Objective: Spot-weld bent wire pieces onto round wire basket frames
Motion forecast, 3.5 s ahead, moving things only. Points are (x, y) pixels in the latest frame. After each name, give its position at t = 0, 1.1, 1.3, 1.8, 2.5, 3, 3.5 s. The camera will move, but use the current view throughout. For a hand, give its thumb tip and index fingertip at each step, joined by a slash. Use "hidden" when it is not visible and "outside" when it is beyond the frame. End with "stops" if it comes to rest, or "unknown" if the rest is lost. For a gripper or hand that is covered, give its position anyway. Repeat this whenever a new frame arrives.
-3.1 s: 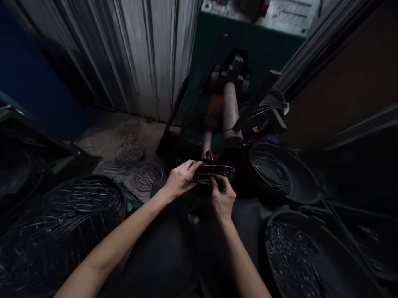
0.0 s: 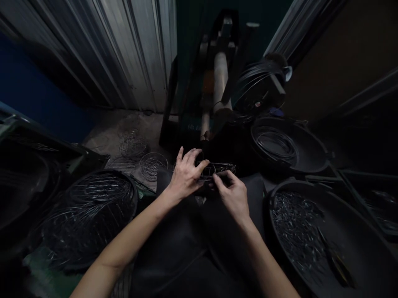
round wire basket frame: (208, 173) (205, 147) (205, 145) (206, 144) (193, 198) (175, 199) (171, 201)
small bent wire piece: (214, 172) (210, 148) (209, 144) (210, 146) hidden hidden hidden
left hand: (204, 178)/(208, 161) (200, 156)/(204, 142) (199, 154)/(204, 140) (201, 152)/(204, 137) (163, 213)/(174, 213) (138, 212)/(146, 217) (135, 200)/(124, 187)
right hand: (213, 174)/(213, 179) (210, 153)/(209, 154) (209, 151)/(208, 151) (211, 151)/(211, 150) (231, 187)/(230, 185) (202, 190)/(204, 190) (199, 188)/(195, 187)

